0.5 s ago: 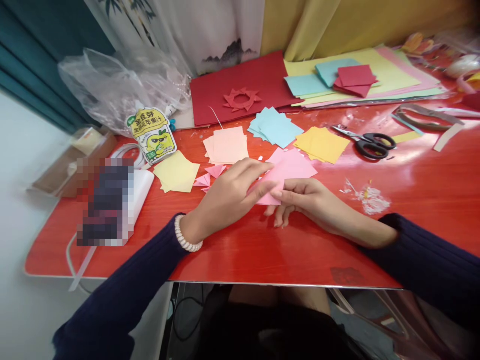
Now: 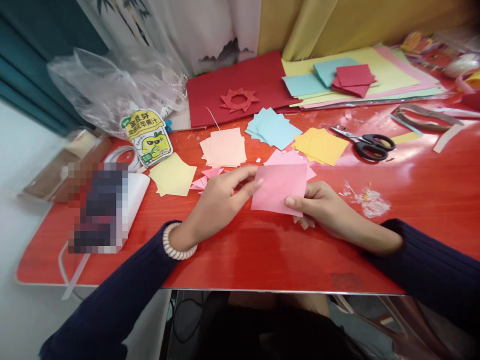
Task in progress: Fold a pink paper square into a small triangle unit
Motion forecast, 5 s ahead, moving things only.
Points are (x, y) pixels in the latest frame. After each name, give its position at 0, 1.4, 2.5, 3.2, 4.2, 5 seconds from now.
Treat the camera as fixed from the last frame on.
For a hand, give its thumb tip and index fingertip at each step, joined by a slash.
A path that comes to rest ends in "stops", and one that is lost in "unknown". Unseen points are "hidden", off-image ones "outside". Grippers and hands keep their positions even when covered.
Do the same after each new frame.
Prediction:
pink paper square: (279, 189) (275, 194) (264, 211) (264, 211) (265, 210) (268, 203)
left hand: (263, 182)/(265, 179) (269, 194)/(265, 193) (273, 198)/(270, 203) (274, 198)/(269, 203) (272, 197)/(272, 202) (278, 212)/(252, 222)
right hand: (276, 206)/(302, 226) (278, 186)/(268, 201) (268, 206)/(269, 221) (268, 206)/(271, 224) (268, 209)/(267, 223) (268, 208)/(272, 222)

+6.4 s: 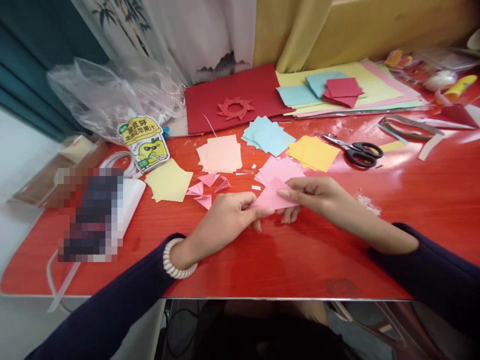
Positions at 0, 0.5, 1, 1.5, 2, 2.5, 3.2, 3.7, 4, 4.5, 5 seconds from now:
pink paper square: (275, 196) (278, 184) (269, 181) (275, 186) (267, 203) (272, 188) (274, 189) (271, 195) (265, 215) stops
left hand: (273, 207)/(259, 224) (272, 199)/(269, 210) (269, 197)/(256, 214) (276, 205)/(272, 207) (266, 193)/(257, 200) (257, 184)/(263, 189) (256, 196)/(252, 159) (253, 222)/(269, 226) (258, 238)/(262, 236) (259, 228)/(260, 228) (257, 224)/(259, 217)
right hand: (282, 191)/(281, 200) (268, 192)/(286, 220) (300, 168)/(312, 192) (281, 181)/(281, 205) (265, 202)/(273, 228) (275, 184)/(275, 199) (278, 186)/(269, 182) (273, 199)/(267, 191) (281, 236)/(268, 221) (278, 226)/(272, 230) (276, 225)/(270, 218)

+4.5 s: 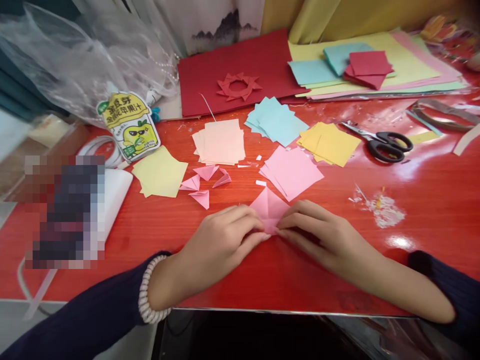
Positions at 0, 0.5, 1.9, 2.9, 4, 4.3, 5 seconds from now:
pink paper square: (269, 213) (267, 214) (271, 216) (269, 216) (263, 230) (263, 226) (260, 222)
left hand: (265, 233)/(265, 231) (261, 226)/(264, 219) (263, 222)/(266, 219) (255, 253)/(261, 245) (252, 243)/(252, 231) (246, 229)/(255, 224) (233, 235)/(250, 239)
right hand: (286, 230)/(279, 234) (283, 228)/(277, 219) (289, 240)/(280, 234) (296, 248)/(281, 237) (301, 262)/(280, 251) (302, 260)/(276, 251) (293, 241)/(266, 233)

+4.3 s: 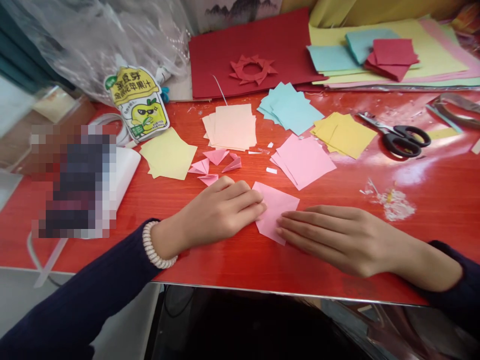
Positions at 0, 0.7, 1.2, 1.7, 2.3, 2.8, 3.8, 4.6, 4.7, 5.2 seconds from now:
pink paper square: (273, 211) (270, 207) (273, 209) (272, 208) (267, 205) (264, 204) (268, 205) (270, 204) (269, 204) (272, 221)
left hand: (255, 214)/(264, 209) (242, 219)/(259, 223) (243, 217)/(260, 223) (245, 225)/(261, 227) (245, 232)/(260, 231) (243, 238)/(262, 232) (249, 233)/(268, 229) (249, 232)/(270, 229) (247, 232)/(268, 229) (249, 227)/(259, 221)
right hand: (311, 245)/(285, 236) (302, 228)/(276, 218) (308, 221)/(285, 209) (300, 224)/(286, 224) (283, 215)/(278, 218) (274, 211)/(273, 211) (294, 255)/(273, 234) (307, 241)/(286, 227) (313, 238)/(293, 227) (306, 256)/(285, 242)

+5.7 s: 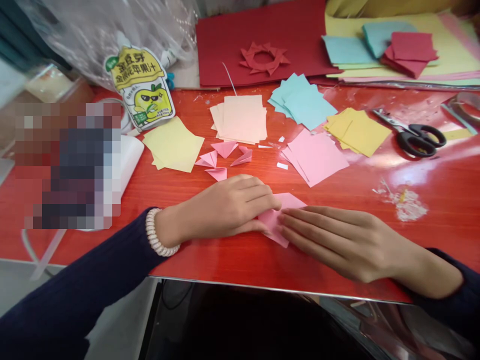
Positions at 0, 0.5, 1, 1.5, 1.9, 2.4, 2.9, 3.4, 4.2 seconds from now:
left hand: (274, 228)/(276, 209) (270, 232)/(270, 212) (264, 223)/(263, 220) (261, 232)/(276, 226) (257, 235)/(272, 228) (254, 241)/(270, 232) (254, 227)/(259, 224) (264, 237)/(267, 224) (269, 245)/(265, 229)
right hand: (310, 242)/(285, 232) (295, 230)/(283, 231) (290, 218)/(283, 218) (289, 217)/(287, 215) (296, 241)/(283, 228) (313, 240)/(293, 227) (313, 239)/(291, 217) (306, 257)/(290, 237) (300, 230)/(288, 233)

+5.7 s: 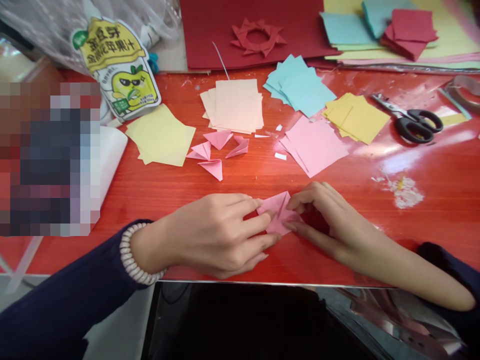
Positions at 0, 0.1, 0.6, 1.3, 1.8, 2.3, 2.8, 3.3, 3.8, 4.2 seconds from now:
pink paper square: (278, 215) (280, 215) (280, 212) (282, 214) (283, 212) (286, 208) (289, 198) (287, 198) (291, 205) (292, 202)
left hand: (264, 255)/(272, 236) (264, 256)/(273, 236) (268, 255)/(283, 233) (267, 253)/(277, 232) (267, 234)/(273, 222) (273, 219)/(278, 214) (282, 195)/(286, 189) (286, 194)/(289, 187) (298, 202)/(300, 195) (303, 196)/(299, 201)
right hand: (292, 221)/(293, 216) (293, 222)/(291, 209) (301, 214)/(294, 204) (310, 219)/(298, 213) (300, 235)/(292, 220) (309, 224)/(299, 220) (305, 200)/(306, 207) (299, 198)/(305, 196) (300, 205)/(301, 209) (307, 206)/(307, 215)

